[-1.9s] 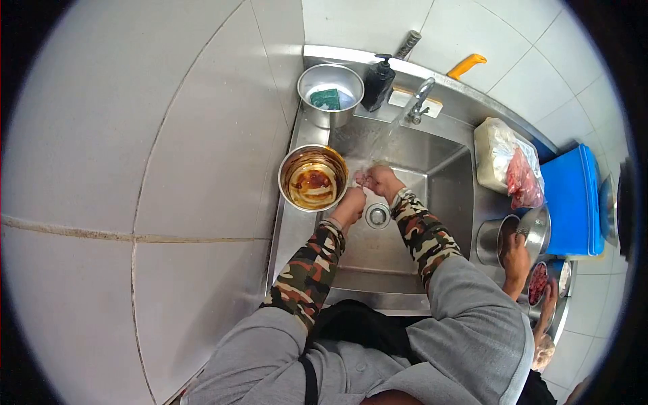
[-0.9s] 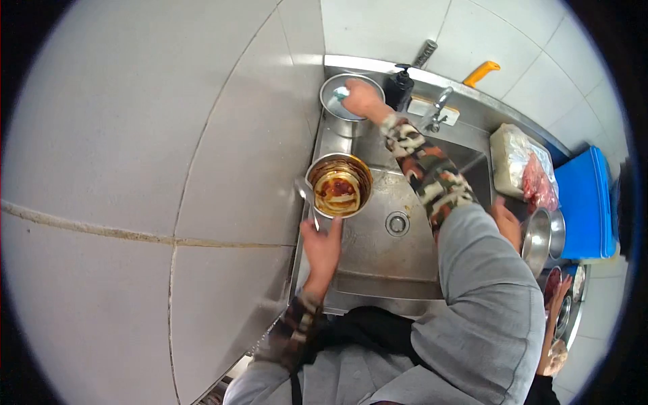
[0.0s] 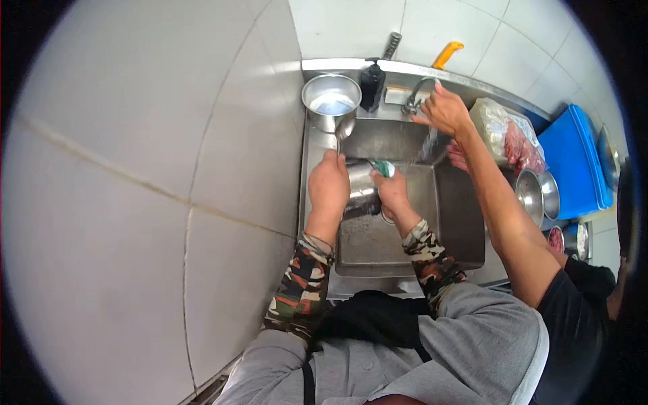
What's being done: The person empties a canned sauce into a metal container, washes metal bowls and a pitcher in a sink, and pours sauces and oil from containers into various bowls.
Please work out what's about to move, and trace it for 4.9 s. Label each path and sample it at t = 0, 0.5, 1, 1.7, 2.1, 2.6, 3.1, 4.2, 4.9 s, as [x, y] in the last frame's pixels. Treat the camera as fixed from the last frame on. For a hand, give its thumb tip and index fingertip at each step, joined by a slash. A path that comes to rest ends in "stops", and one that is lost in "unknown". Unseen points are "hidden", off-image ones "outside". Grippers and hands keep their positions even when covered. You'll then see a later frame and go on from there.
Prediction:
metal spoon: [341, 137] [344, 148] [346, 158] [333, 141] [352, 143] [388, 143] [385, 154] [366, 166] [354, 181]
wide steel sauce pot: [359, 188] [331, 207] [328, 208] [330, 180] [399, 162] [409, 166] [404, 177] [386, 194] [390, 190]
green sponge: [383, 169] hidden hidden hidden [404, 172] hidden hidden [387, 183] [392, 180]
left hand: [341, 156]/[338, 163] [329, 185]/[326, 183] [331, 165]/[328, 168] [330, 158]/[325, 156] [365, 152]/[363, 155] [393, 157]/[390, 158] [390, 169]/[388, 169] [376, 170]/[374, 179] [365, 171]/[371, 187]
right hand: [372, 170]/[374, 167] [328, 218]/[320, 210] [321, 222]/[317, 213] [324, 194]/[320, 191] [400, 174]/[397, 166] [403, 178]/[403, 171] [390, 183]/[388, 183] [391, 190]/[390, 176] [395, 185]/[392, 175]

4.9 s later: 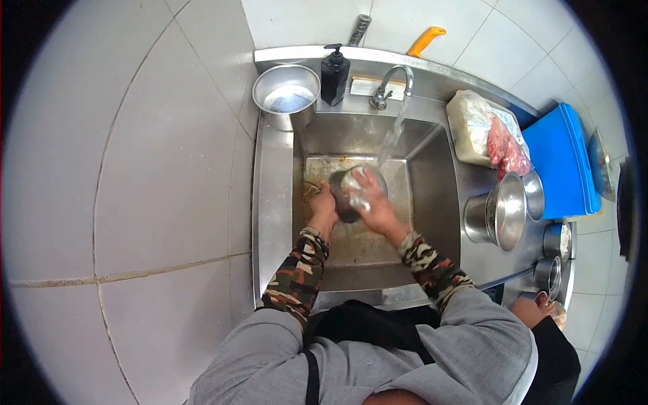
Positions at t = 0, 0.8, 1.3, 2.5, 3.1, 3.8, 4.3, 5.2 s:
metal spoon: [313, 187] [353, 169] [377, 158] [369, 180] [344, 159] [348, 182] [364, 165] [332, 295]
wide steel sauce pot: [355, 193] [365, 172] [386, 190] [362, 185] [371, 178] [359, 174] [383, 187] [364, 242]
green sponge: [354, 188] [290, 101] stops
left hand: [325, 175]/[333, 193] [375, 185]/[378, 178] [388, 172]/[380, 174] [365, 188]/[364, 189] [353, 178]/[349, 173] [345, 165]/[344, 168] [373, 181]/[369, 186] [319, 247]/[326, 258]
right hand: [357, 196]/[354, 184] [383, 169]/[387, 172] [381, 157]/[380, 152] [374, 160]/[383, 176] [388, 164]/[399, 159] [362, 196]/[363, 192] [388, 146]/[383, 144] [382, 222]/[373, 227]

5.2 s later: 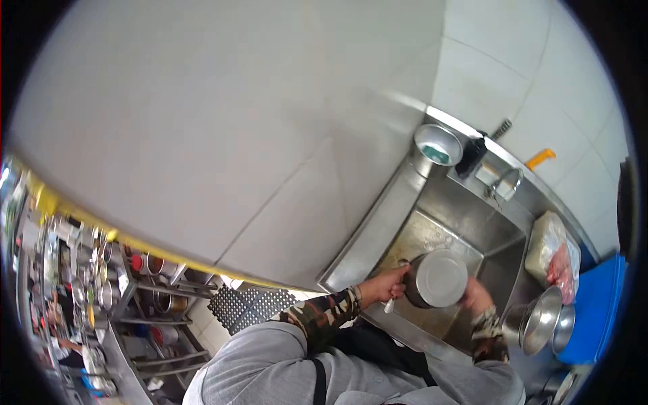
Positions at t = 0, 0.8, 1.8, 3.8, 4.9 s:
metal spoon: [391, 303] [214, 342] [124, 332] hidden [132, 298]
wide steel sauce pot: [436, 278] [426, 302] [137, 320] [114, 271] [114, 271]
tall steel sauce pot: hidden [240, 150] [240, 150] [240, 150] [195, 137]
left hand: [407, 262]/[406, 272] [219, 345]/[224, 352] [135, 332]/[134, 334] [116, 293]/[117, 292] [133, 301]/[133, 307]
right hand: [456, 271]/[447, 272] [434, 320]/[439, 306] [141, 334]/[141, 325] [125, 252]/[126, 249] [200, 138]/[202, 141]

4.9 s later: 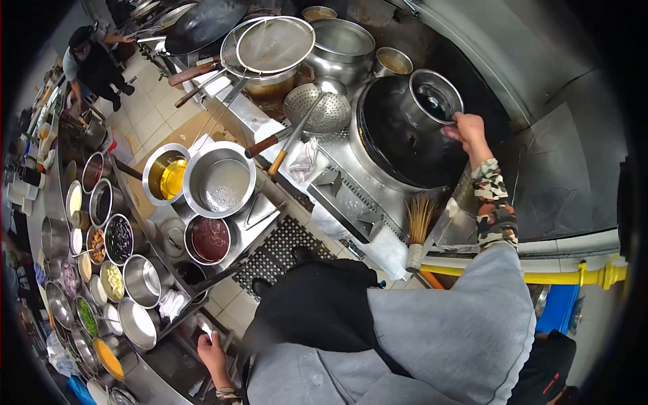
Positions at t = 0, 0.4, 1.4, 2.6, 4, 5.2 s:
metal spoon: [206, 327] [222, 340] [251, 382] [265, 366] [257, 392] hidden
tall steel sauce pot: [432, 100] [312, 120] [143, 277] [141, 283] [133, 304] [481, 346]
left hand: [213, 332]/[214, 342] [231, 346]/[228, 353] [257, 382]/[263, 387] [282, 373]/[276, 370] outside [312, 351]/[299, 354]
right hand: [454, 113]/[450, 117] [359, 115]/[366, 125] [130, 262]/[141, 255] [112, 270]/[115, 249] [96, 288]/[96, 273] [491, 347]/[486, 350]

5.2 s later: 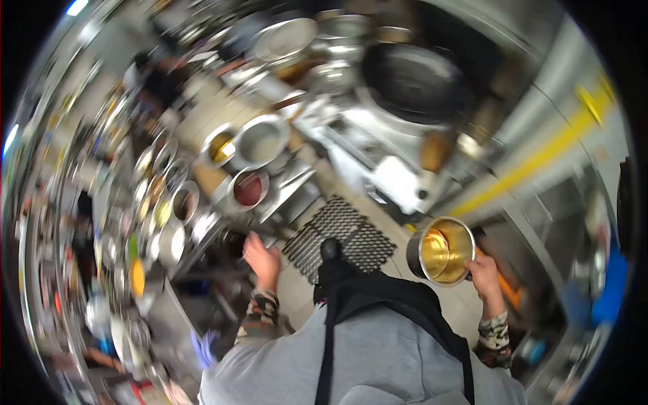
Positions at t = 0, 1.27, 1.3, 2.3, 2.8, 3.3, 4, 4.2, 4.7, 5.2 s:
tall steel sauce pot: [441, 251] [508, 249] [504, 246] [525, 251] [519, 233] [532, 229] [520, 242] [518, 242] [502, 252] [521, 224]
left hand: [271, 245]/[253, 232] [488, 259]/[485, 256] [488, 251]/[484, 250] [524, 232]/[517, 232] [511, 218]/[504, 209] [516, 217]/[521, 221] [517, 249]/[519, 235] [499, 231]/[493, 212] [477, 222]/[476, 229] [517, 236]/[516, 237]
right hand: [468, 262]/[465, 267] [522, 264]/[522, 267] [520, 262]/[520, 265] [536, 232]/[540, 230] [539, 228]/[540, 230] [549, 218]/[546, 217] [517, 264]/[519, 256] [517, 265]/[518, 260] [524, 239]/[517, 248] [537, 222]/[534, 216]

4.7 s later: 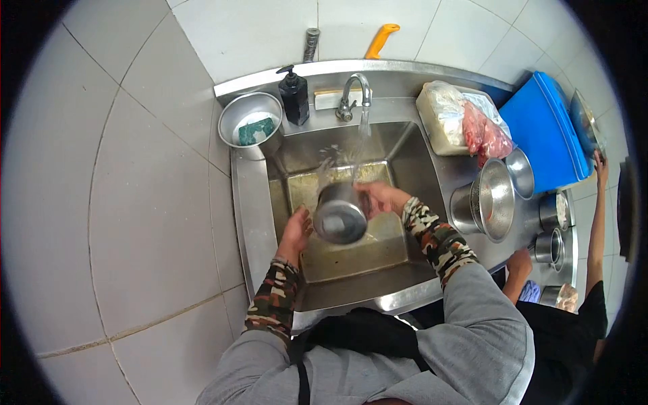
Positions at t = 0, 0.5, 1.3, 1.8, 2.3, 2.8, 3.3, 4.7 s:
tall steel sauce pot: [341, 213] [339, 173] [357, 191] [326, 227] [337, 266] [371, 238] [375, 220] [400, 109]
left hand: [300, 204]/[307, 210] [343, 187]/[344, 188] [350, 182]/[346, 186] [291, 226]/[303, 223] [305, 249]/[315, 253] [292, 261]/[304, 262] [293, 288]/[302, 286] [301, 312]/[302, 303]
right hand: [355, 182]/[357, 194] [354, 157]/[348, 155] [361, 120]/[355, 111] [367, 146]/[367, 122] [361, 238]/[351, 251] [368, 258]/[369, 251] [379, 230]/[379, 222] [397, 125]/[397, 115]

